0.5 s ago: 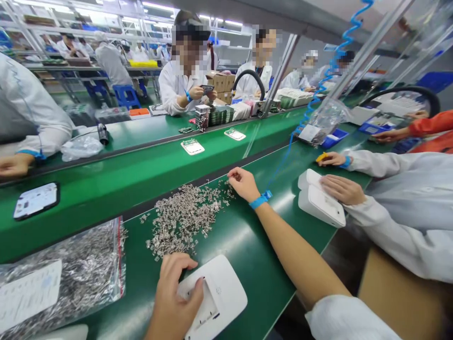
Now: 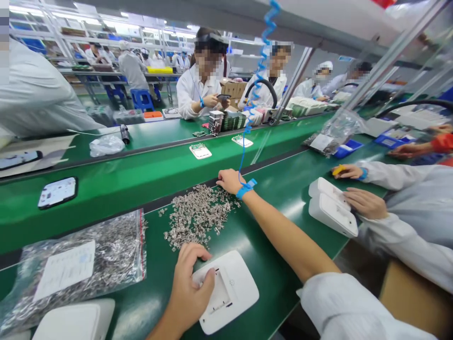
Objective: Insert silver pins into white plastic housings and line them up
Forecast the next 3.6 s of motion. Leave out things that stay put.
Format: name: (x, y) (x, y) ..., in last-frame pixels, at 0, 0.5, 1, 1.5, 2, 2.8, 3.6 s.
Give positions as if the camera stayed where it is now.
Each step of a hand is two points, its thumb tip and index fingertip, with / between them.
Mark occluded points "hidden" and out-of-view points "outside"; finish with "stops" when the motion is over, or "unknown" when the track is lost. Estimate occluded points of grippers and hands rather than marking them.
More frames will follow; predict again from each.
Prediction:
white plastic housing: (225, 290) (224, 296) (224, 296) (219, 302) (221, 299) (218, 299) (222, 294)
left hand: (207, 268)/(210, 264) (201, 262)/(202, 267) (197, 260)/(199, 263) (198, 261)/(201, 265) (197, 263)/(200, 266) (197, 286)/(201, 281) (205, 282)/(206, 275)
right hand: (218, 182)/(220, 181) (220, 192)/(221, 197) (224, 269)/(224, 272) (210, 282)/(213, 284) (211, 279)/(214, 280) (220, 313)/(216, 301) (225, 313)/(208, 306)

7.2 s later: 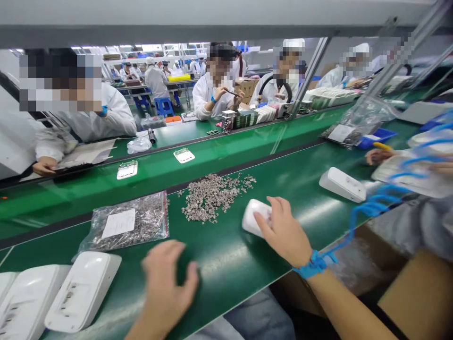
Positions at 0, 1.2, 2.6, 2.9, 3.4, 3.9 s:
white plastic housing: (258, 218) (341, 189) stops
white plastic housing: (83, 291) (233, 265) (224, 253) (225, 253) (227, 250) (227, 248)
right hand: (262, 208)/(269, 195) (236, 198)/(235, 198) (218, 240)/(218, 247) (218, 241)/(218, 247) (215, 248)/(217, 239) (227, 257)/(215, 253)

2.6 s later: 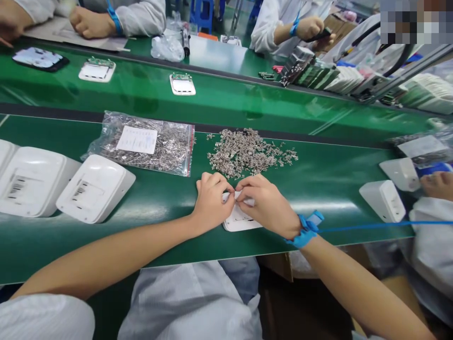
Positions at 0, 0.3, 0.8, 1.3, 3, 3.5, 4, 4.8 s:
white plastic housing: (383, 200) (383, 200) (383, 200) (383, 200) (383, 200) hidden hidden (280, 210)
white plastic housing: (245, 212) (245, 212) (248, 210) (247, 208) (252, 206) (221, 223) (145, 204) (143, 207)
left hand: (232, 192)/(232, 196) (231, 193)/(231, 199) (232, 199)/(231, 198) (231, 198)/(231, 197) (233, 196)/(230, 202) (192, 219)/(193, 221) (161, 204)/(158, 201) (273, 208)/(270, 197)
right hand: (242, 197)/(241, 204) (240, 198)/(240, 204) (237, 203)/(243, 196) (249, 217)/(237, 209) (279, 185)/(275, 180) unknown

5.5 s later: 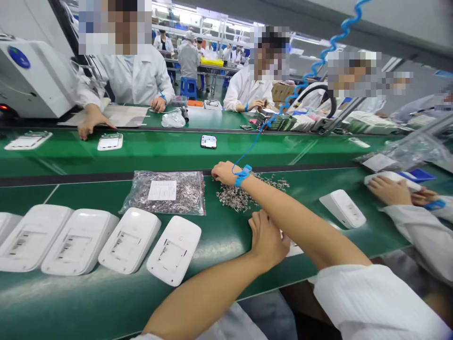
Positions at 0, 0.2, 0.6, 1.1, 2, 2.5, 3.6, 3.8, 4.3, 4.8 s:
small bunch of silver pins: hidden hidden (218, 177) (265, 202) (268, 203) (269, 204) (276, 208) (276, 208) (265, 202) (265, 203)
left hand: (281, 234)/(278, 222) (282, 233)/(278, 222) (279, 228)/(277, 222) (267, 205)/(263, 201) (267, 206)/(266, 205) (267, 206)/(268, 202) (272, 210)/(277, 210) (273, 211)/(278, 210) (260, 204)/(265, 203) (259, 205)/(263, 209)
right hand: (218, 178)/(215, 177) (217, 179)/(214, 179) (224, 178)/(219, 180) (275, 203)/(265, 203) (276, 202)/(271, 202) (278, 203)/(269, 206) (279, 203)/(277, 208) (279, 207)/(279, 208) (266, 205)/(259, 201) (271, 200)/(263, 199)

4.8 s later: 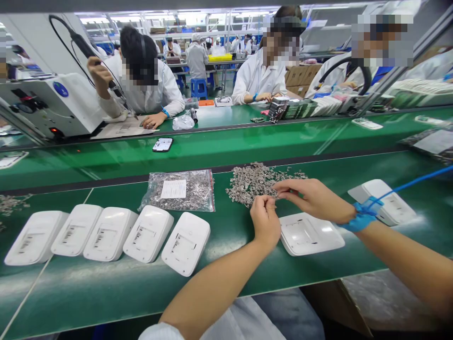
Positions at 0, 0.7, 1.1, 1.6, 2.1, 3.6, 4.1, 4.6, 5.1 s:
small bunch of silver pins: (275, 197) (277, 198) (282, 199) (277, 197) (283, 196) stops
left hand: (269, 199)/(274, 203) (273, 201)/(278, 208) (276, 198)/(279, 205) (275, 198)/(278, 205) (279, 200)/(281, 207) (289, 197)/(285, 203) (288, 197)/(289, 200) (284, 197)/(287, 203) (285, 200)/(288, 203)
right hand: (280, 193)/(272, 193) (284, 196)/(279, 199) (289, 196)/(282, 194) (282, 198)/(276, 197) (283, 196)/(284, 192) (290, 195)/(286, 194) (284, 197)/(282, 191) (287, 195)/(289, 190) (287, 194)/(287, 197)

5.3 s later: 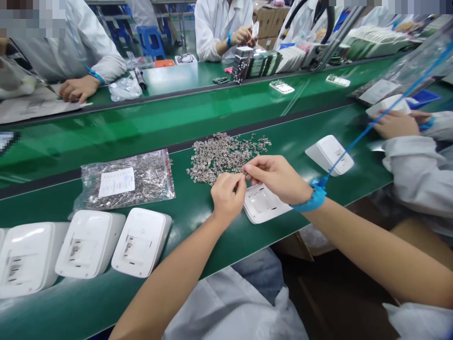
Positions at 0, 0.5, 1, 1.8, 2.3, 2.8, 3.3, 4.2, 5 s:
small bunch of silver pins: (244, 174) (245, 172) (241, 170) hidden hidden (253, 203) (247, 199) (245, 205) (240, 211)
left hand: (242, 177)/(246, 180) (241, 175)/(244, 180) (239, 175)/(241, 181) (228, 187)/(237, 189) (252, 188)/(257, 199) (257, 206)/(252, 222) (232, 208)/(246, 199) (230, 209)/(239, 202) (236, 220)/(242, 214)
right hand: (243, 167)/(246, 175) (248, 172)/(247, 175) (246, 168)/(243, 173) (252, 168)/(255, 177) (267, 175)/(261, 188) (276, 200)/(263, 213) (259, 197)/(265, 220) (251, 208)/(258, 218) (250, 214)/(254, 227)

